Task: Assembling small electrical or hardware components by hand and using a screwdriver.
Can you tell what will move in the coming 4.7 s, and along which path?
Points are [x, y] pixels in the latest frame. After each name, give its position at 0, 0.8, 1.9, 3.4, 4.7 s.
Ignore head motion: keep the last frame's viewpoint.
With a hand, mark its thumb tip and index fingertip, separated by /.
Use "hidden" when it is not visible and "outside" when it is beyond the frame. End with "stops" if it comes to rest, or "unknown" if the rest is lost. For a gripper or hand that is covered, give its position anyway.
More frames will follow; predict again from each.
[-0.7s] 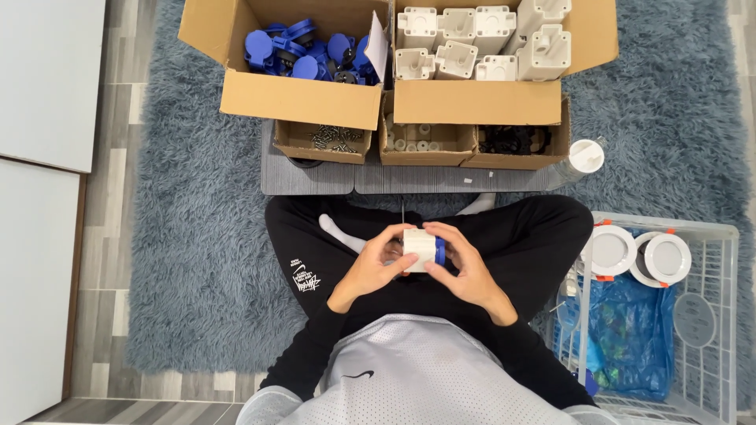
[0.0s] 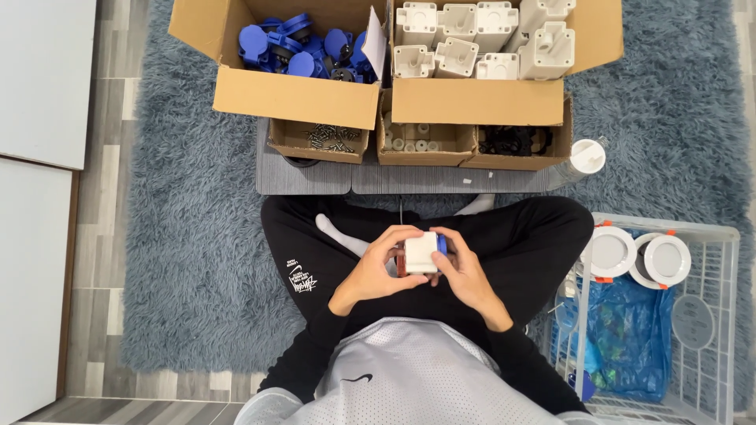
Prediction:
white socket with blue cap: [424, 251] [427, 252] [431, 251] [607, 379] [600, 388]
left hand: [425, 280]/[422, 232] [427, 276]/[421, 234] [414, 276]/[421, 240] [451, 273]/[455, 260] [331, 82]/[326, 48]
right hand: [436, 253]/[432, 228] [433, 259]/[433, 227] [436, 255]/[433, 229] [599, 367]/[611, 369] [517, 225]/[539, 214]

